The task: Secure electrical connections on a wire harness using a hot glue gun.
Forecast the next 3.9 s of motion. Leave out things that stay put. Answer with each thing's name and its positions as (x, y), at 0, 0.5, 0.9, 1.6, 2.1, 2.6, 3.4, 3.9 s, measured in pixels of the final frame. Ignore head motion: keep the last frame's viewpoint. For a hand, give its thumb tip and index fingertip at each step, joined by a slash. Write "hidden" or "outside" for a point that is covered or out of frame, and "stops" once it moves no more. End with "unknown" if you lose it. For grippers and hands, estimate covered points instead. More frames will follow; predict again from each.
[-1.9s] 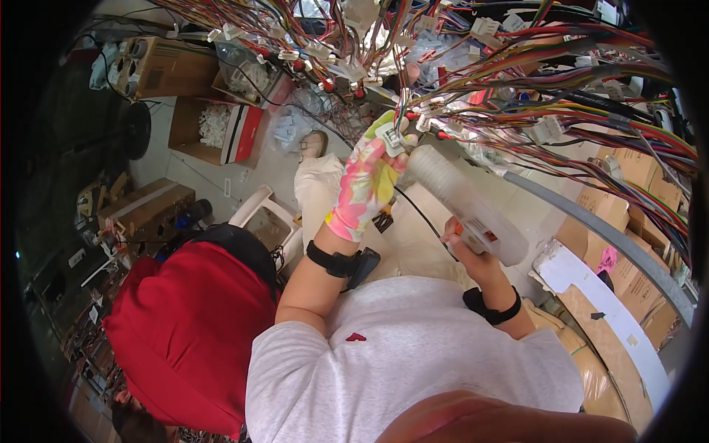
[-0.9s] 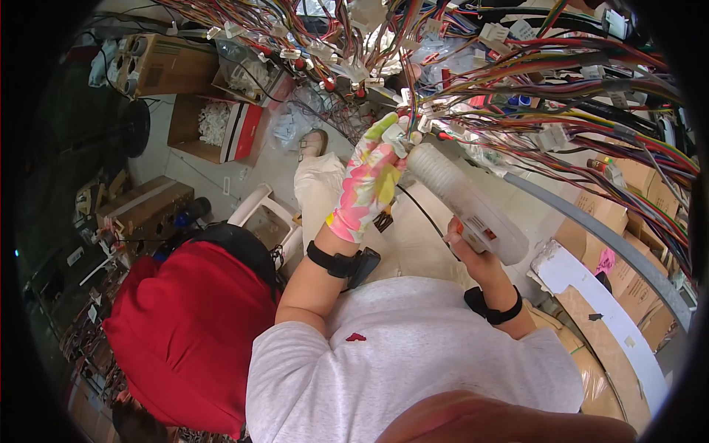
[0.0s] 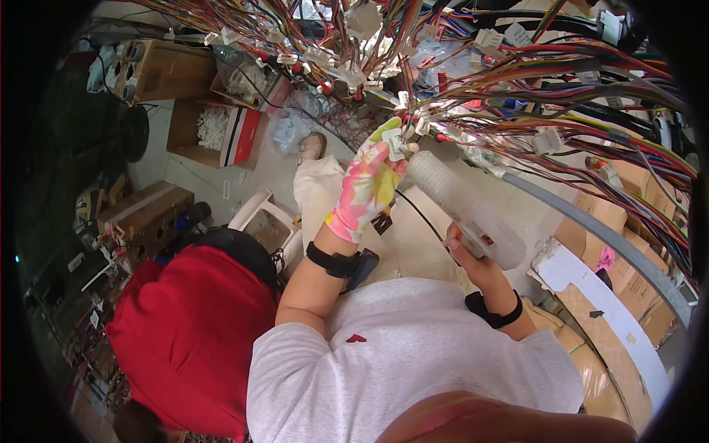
white hot glue gun: (466, 210) (463, 209) (439, 190) (427, 187) (461, 200) (456, 204) stops
multicoloured wire harness with white connectors: (399, 42) outside outside outside (412, 31) (407, 44) stops
left hand: (383, 146)/(393, 124) (375, 135)/(401, 128) (365, 123)/(389, 120) (361, 126)/(381, 117) (363, 124)/(377, 109) (367, 129)/(383, 113) (368, 131)/(385, 118) (373, 127)/(393, 124)
right hand: (450, 244)/(449, 234) (442, 244)/(444, 228) (433, 236)/(437, 209) (427, 232)/(436, 205) (444, 240)/(442, 208) (443, 238)/(441, 208) (442, 238)/(442, 207) (445, 238)/(443, 213)

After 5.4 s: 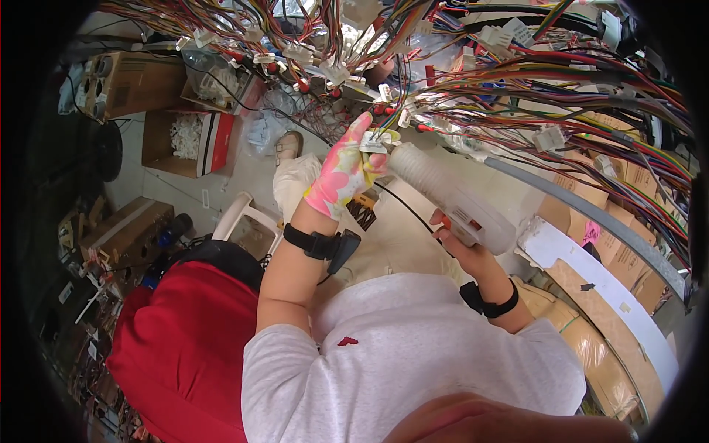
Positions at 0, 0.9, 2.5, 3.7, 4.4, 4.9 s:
white hot glue gun: (452, 199) (451, 198) (446, 198) (461, 201) (508, 228) (573, 279)
multicoloured wire harness with white connectors: (399, 35) (397, 34) (403, 33) (406, 30) outside (487, 5)
left hand: (363, 117)/(386, 129) (364, 117)/(385, 135) (362, 113)/(387, 127) (362, 109)/(384, 122) (340, 103)/(362, 102) (476, 79)/(465, 45)
right hand: (441, 235)/(440, 208) (442, 233)/(438, 208) (438, 234)/(433, 210) (448, 238)/(450, 203) (486, 276)/(504, 226) (538, 322)/(565, 270)

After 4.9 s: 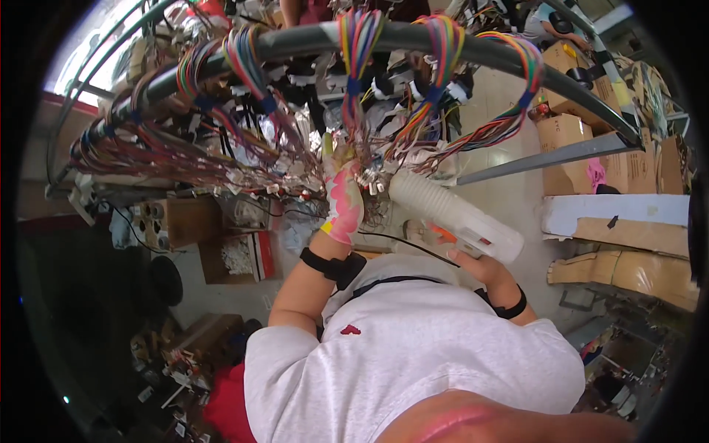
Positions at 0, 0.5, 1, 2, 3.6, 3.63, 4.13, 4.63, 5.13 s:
white hot glue gun: (456, 217) (455, 209) (384, 222) (319, 175) (397, 213) (400, 212) (444, 207) (439, 216) (468, 213)
multicoloured wire harness with white connectors: (353, 113) (332, 124) (341, 111) (311, 108) (302, 135) (302, 135) (325, 125) (348, 116) (372, 108)
left hand: (352, 165)/(347, 150) (351, 184)/(340, 171) (356, 225)/(356, 218) (351, 203)/(350, 193) (344, 192)/(356, 174) (347, 193)/(358, 174) (360, 202)/(353, 180) (352, 211)/(348, 191) (373, 191)/(366, 171)
right hand: (451, 252)/(445, 216) (455, 244)/(452, 208) (396, 223)/(385, 148) (352, 224)/(349, 113) (409, 248)/(401, 218) (412, 248)/(404, 219) (465, 239)/(449, 217) (456, 245)/(445, 220) (470, 239)/(463, 218)

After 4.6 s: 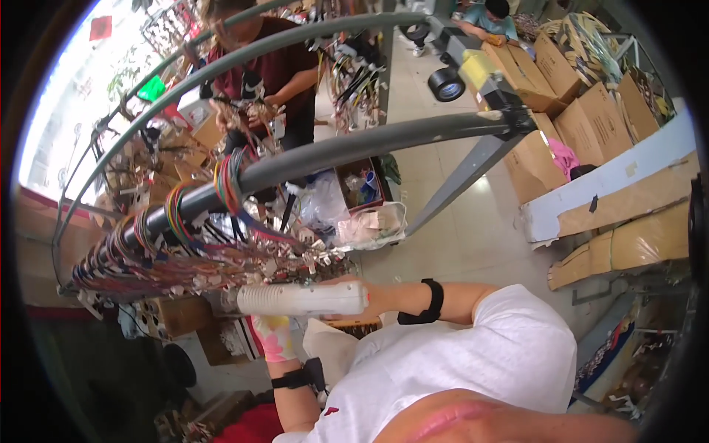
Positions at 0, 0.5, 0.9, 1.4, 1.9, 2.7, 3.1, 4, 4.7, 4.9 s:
white hot glue gun: (304, 299) (336, 289) (337, 286) (333, 287) (330, 288) (331, 288) (334, 288) (328, 289) stops
multicoloured wire harness with white connectors: (232, 229) (246, 217) (222, 252) (233, 250) stops
left hand: (258, 302)/(256, 286) (266, 285)/(262, 268) (262, 291)/(259, 276) (258, 297)/(259, 282) (260, 298)/(259, 284) (260, 301)/(258, 285) (253, 299)/(257, 283) stops
right hand: (329, 321)/(311, 301) (347, 312)/(330, 295) (346, 308)/(333, 290) (345, 310)/(324, 289) (339, 310)/(326, 299) (335, 310)/(328, 300) (338, 311)/(330, 298) (330, 313)/(330, 306) stops

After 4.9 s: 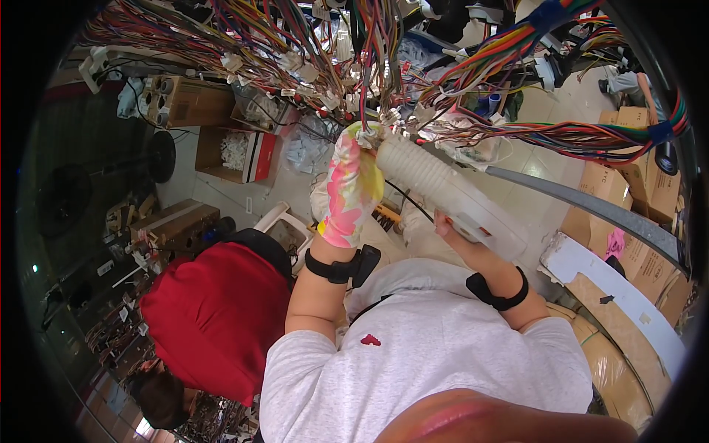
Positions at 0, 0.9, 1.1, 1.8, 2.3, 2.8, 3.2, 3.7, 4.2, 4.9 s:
left hand: (345, 138)/(366, 126) (344, 134)/(366, 119) (343, 131)/(367, 115) (347, 130)/(372, 127) (350, 128)/(371, 126) (346, 130)/(368, 126) (342, 129)/(367, 130) (346, 134)/(360, 115) (356, 145)/(351, 116) (364, 150)/(356, 120)

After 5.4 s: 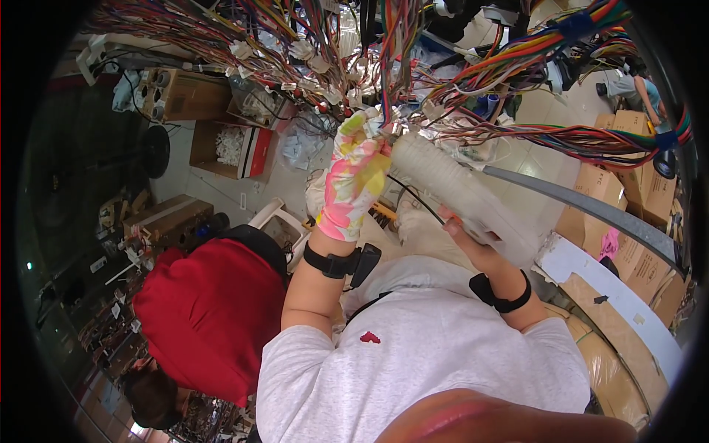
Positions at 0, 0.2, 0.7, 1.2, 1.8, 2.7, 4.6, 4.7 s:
left hand: (370, 147)/(361, 117) (369, 146)/(360, 115) (372, 145)/(363, 114) (365, 141)/(365, 114) (366, 142)/(373, 116) (355, 146)/(372, 119) (374, 153)/(360, 112) (374, 152)/(359, 112)

